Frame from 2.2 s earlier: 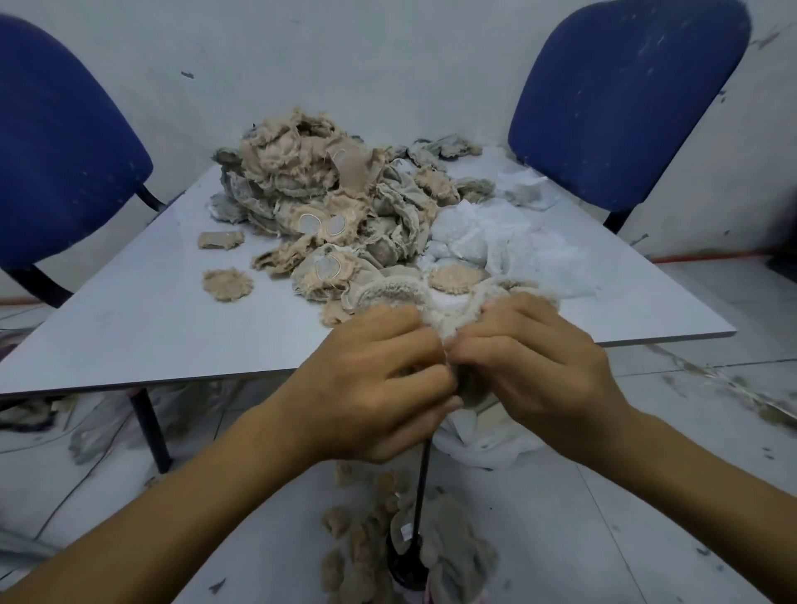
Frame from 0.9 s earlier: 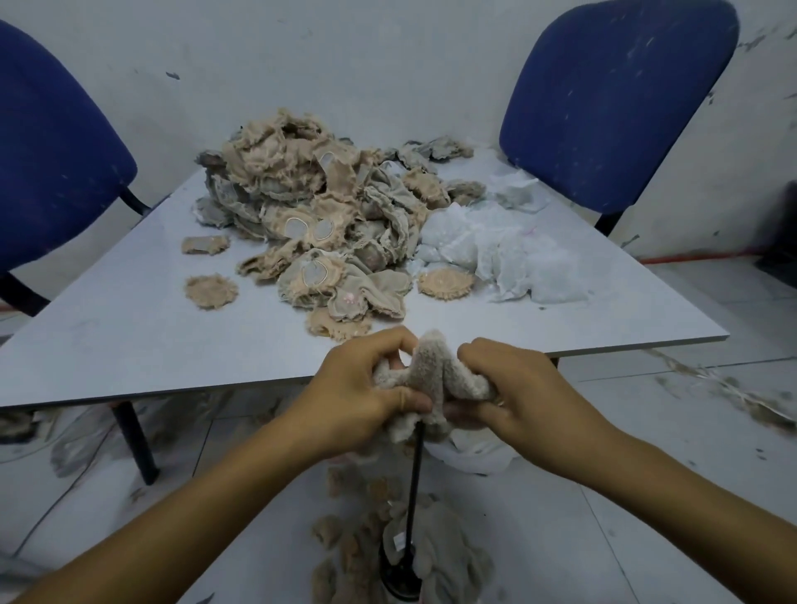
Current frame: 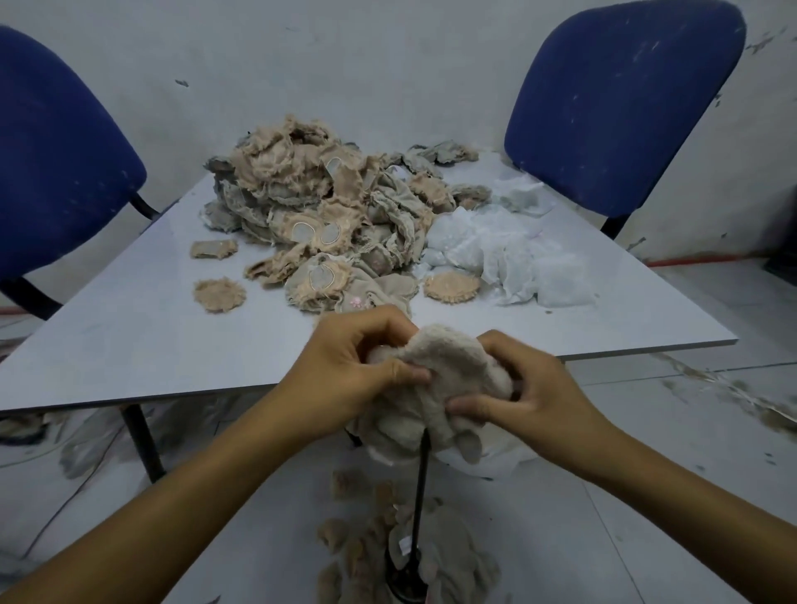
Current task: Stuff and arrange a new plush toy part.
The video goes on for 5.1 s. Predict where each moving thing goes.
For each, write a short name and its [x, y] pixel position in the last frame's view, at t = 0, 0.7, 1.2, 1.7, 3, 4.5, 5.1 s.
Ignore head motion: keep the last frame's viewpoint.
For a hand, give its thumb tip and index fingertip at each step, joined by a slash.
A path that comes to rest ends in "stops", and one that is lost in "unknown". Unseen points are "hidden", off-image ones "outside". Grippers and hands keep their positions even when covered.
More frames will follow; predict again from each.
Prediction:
grey plush toy skin with pink hat: [432, 389] [415, 367] [428, 373] [429, 400] [452, 325] [454, 348] [413, 350]
small white stuffing pouch: hidden hidden hidden hidden [501, 256] [471, 271] [447, 311]
left hand: [426, 374]/[427, 357] [405, 363]/[403, 338] [434, 378]/[432, 349] [419, 414]/[428, 393] [422, 313]/[433, 308] [437, 303]/[429, 305] [418, 297]/[426, 285]
right hand: [444, 399]/[452, 357] [439, 376]/[448, 344] [442, 376]/[444, 349] [431, 416]/[432, 386] [512, 276]/[514, 223] [448, 276]/[461, 246] [434, 315]/[438, 312]

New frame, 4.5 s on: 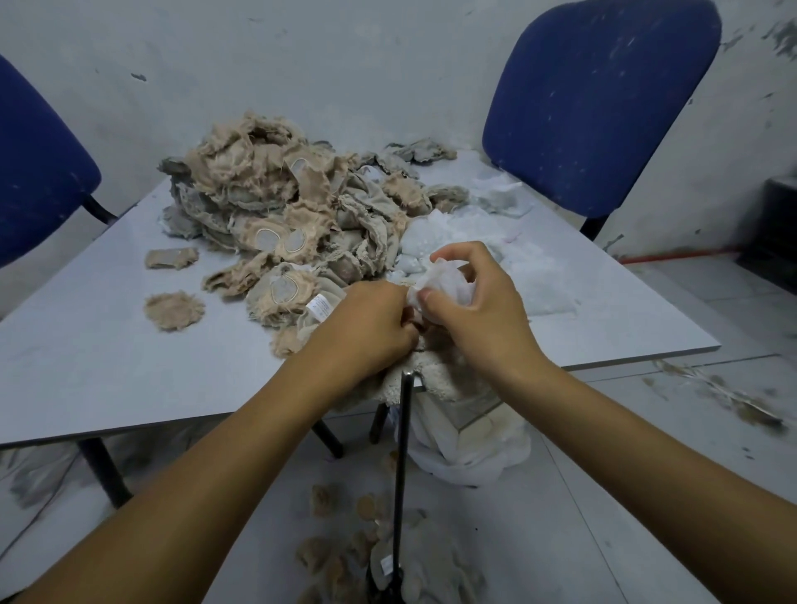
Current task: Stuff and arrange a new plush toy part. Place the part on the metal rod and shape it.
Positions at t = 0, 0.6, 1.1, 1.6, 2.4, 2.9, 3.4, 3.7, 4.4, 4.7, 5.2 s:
grey plush toy skin with pink hat: [430, 364] [385, 369] [383, 382] [392, 380] [386, 378] [386, 373] [399, 357] [406, 355] [406, 353] [415, 262] [396, 287]
small white stuffing pouch: [445, 283] [421, 325] [429, 336] [438, 325] [433, 328] hidden hidden hidden hidden hidden hidden
left hand: [410, 316]/[402, 318] [390, 310]/[397, 297] [401, 302]/[408, 295] [405, 301]/[414, 297] [402, 302]/[414, 300] [396, 299]/[409, 299] [391, 290]/[404, 296] [401, 297]/[402, 286] [417, 276]/[409, 275] [383, 206]/[377, 217] [360, 221]/[352, 223]
right hand: [421, 288]/[434, 255] [406, 330]/[411, 326] [413, 332]/[413, 328] [424, 321]/[427, 311] [415, 316]/[418, 301] [412, 327]/[405, 312] [427, 345]/[400, 297] [426, 341]/[402, 274] [434, 309]/[449, 266] [463, 225]/[466, 189] [475, 231]/[470, 198]

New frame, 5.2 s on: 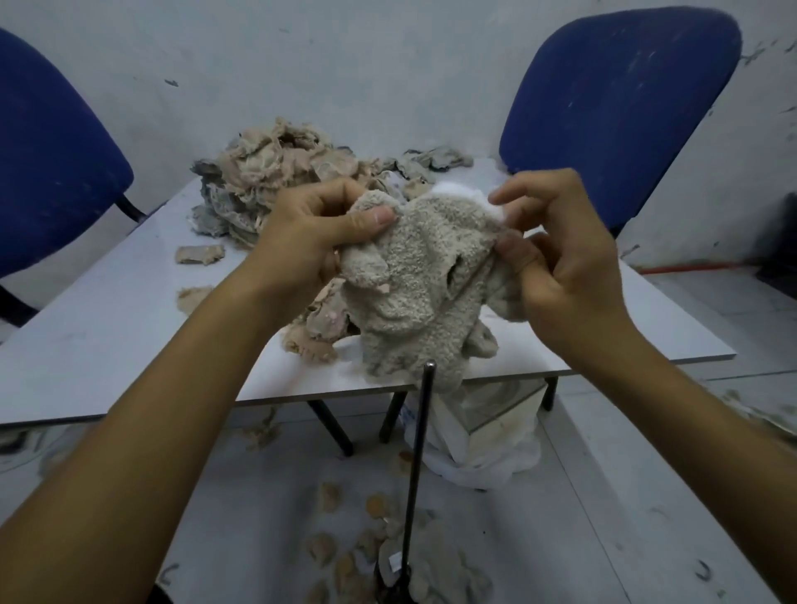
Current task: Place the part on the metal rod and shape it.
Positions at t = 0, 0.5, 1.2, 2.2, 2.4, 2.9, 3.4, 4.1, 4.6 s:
grey plush toy skin with pink hat: [426, 280] [431, 552] stops
round tan plush piece: hidden [423, 299] [429, 312] [440, 298] [445, 296] [435, 321] hidden hidden hidden
tan plush paw with orange pad: [308, 345] [308, 345] [308, 345] [308, 345] [308, 345] [308, 345] [322, 344] [404, 308] [411, 312]
left hand: [389, 220]/[381, 222] [392, 295]/[392, 302] [425, 296]/[419, 294] [407, 300]/[411, 299] [422, 309]/[427, 298] [425, 320]/[439, 304] [337, 361]/[343, 346] [406, 292]/[410, 290] [405, 315]/[408, 308]
right hand: [497, 232]/[495, 200] [444, 318]/[436, 318] [423, 327]/[432, 295] [433, 304]/[436, 283] [447, 305]/[459, 302] [466, 318]/[459, 287] [412, 344]/[381, 331] [412, 311]/[411, 287] [413, 333]/[412, 304]

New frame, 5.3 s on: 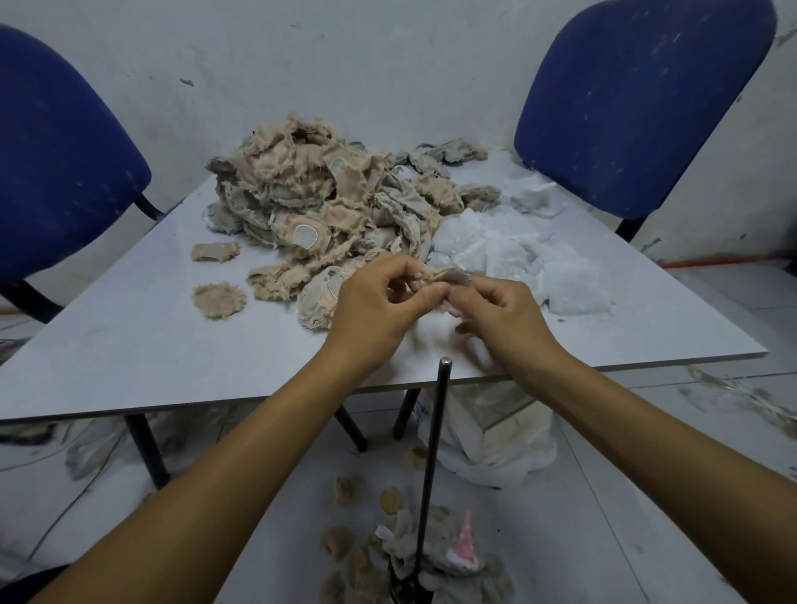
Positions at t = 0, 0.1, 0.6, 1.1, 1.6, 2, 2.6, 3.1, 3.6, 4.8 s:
tan plush paw with orange pad: [442, 284] [440, 292] [453, 312] [300, 567] stops
tan plush paw with orange pad: [326, 296] [330, 296] [344, 294] [354, 293] [428, 317] [459, 300] [458, 288] [450, 359] [434, 379] hidden
inside-out grey plush toy skin: [335, 296] [335, 296] [335, 296] [335, 296] [335, 296] [335, 296] [335, 296] [400, 302] [392, 295] [412, 278]
left hand: [441, 285]/[426, 290] [437, 277]/[416, 291] [425, 276]/[408, 286] [375, 282]/[367, 280] [434, 301]/[432, 297] [447, 308]/[449, 302] [435, 290]/[420, 295] [381, 296]/[382, 293] [393, 311]/[388, 281] [389, 265]/[373, 230]
right hand: [446, 289]/[449, 312] [441, 297]/[447, 319] [455, 306]/[465, 312] [460, 339]/[422, 325] [430, 325]/[427, 300] [451, 286]/[453, 302] [450, 298]/[449, 303] [449, 348]/[422, 338] [436, 360]/[401, 316] [437, 284]/[448, 303]

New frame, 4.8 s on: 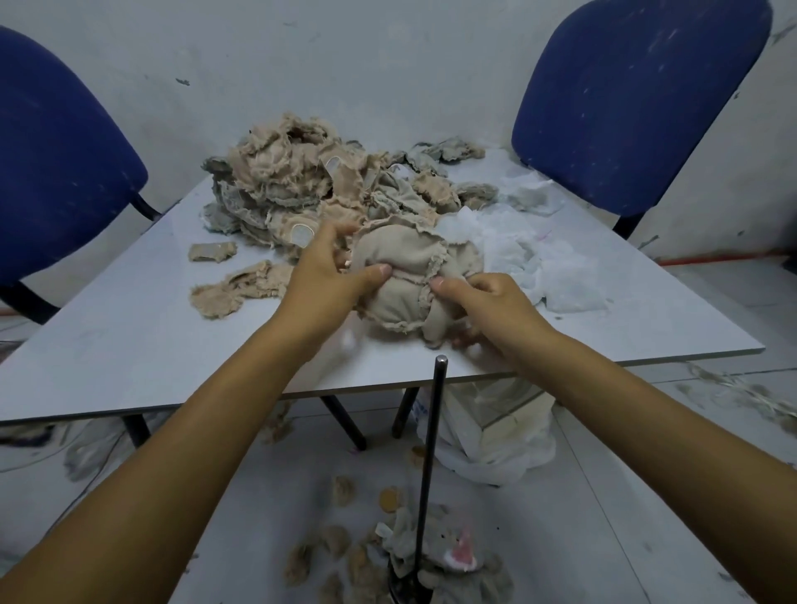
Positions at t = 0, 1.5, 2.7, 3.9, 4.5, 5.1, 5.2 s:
inside-out grey plush toy skin: [408, 276] [433, 337] [438, 391] [435, 429] [449, 301] [475, 316] [480, 318]
left hand: [385, 263]/[369, 228] [442, 345]/[431, 336] [423, 420]/[415, 408] [413, 472]/[409, 462] [435, 340]/[414, 332] [417, 338]/[419, 335] [425, 342]/[424, 345]
right hand: [434, 282]/[445, 301] [417, 301]/[440, 327] [443, 429]/[458, 413] [434, 460]/[440, 442] [453, 354]/[459, 321] [459, 338]/[459, 329] [466, 340]/[465, 328]

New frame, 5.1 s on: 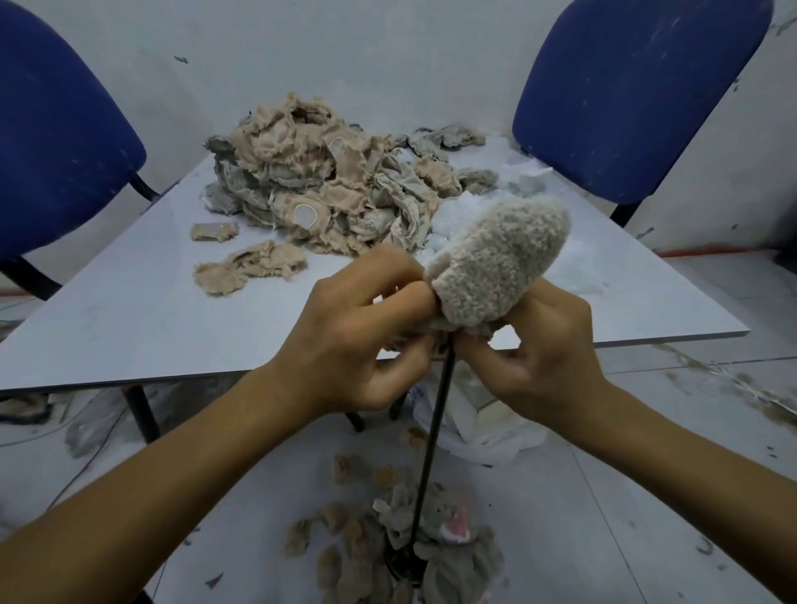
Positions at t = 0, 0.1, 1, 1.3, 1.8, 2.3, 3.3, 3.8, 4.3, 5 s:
inside-out grey plush toy skin: [479, 284] [486, 285] [443, 345] [454, 241] [456, 258] [424, 279] [437, 272] [465, 268] [439, 257] [454, 234]
left hand: [422, 310]/[423, 308] [429, 314]/[428, 317] [422, 398]/[434, 374] [434, 290]/[420, 286] [447, 262]/[451, 266] [426, 241]/[420, 250] [436, 241]/[432, 245] [486, 268]/[466, 279] [433, 252]/[433, 256] [461, 269]/[442, 268]
right hand: [462, 310]/[462, 302] [469, 312]/[468, 300] [449, 377]/[455, 375] [444, 276]/[445, 299] [460, 250]/[482, 277] [452, 291]/[427, 272] [447, 253]/[438, 264] [468, 269]/[497, 289] [439, 278]/[437, 282] [451, 265]/[472, 287]

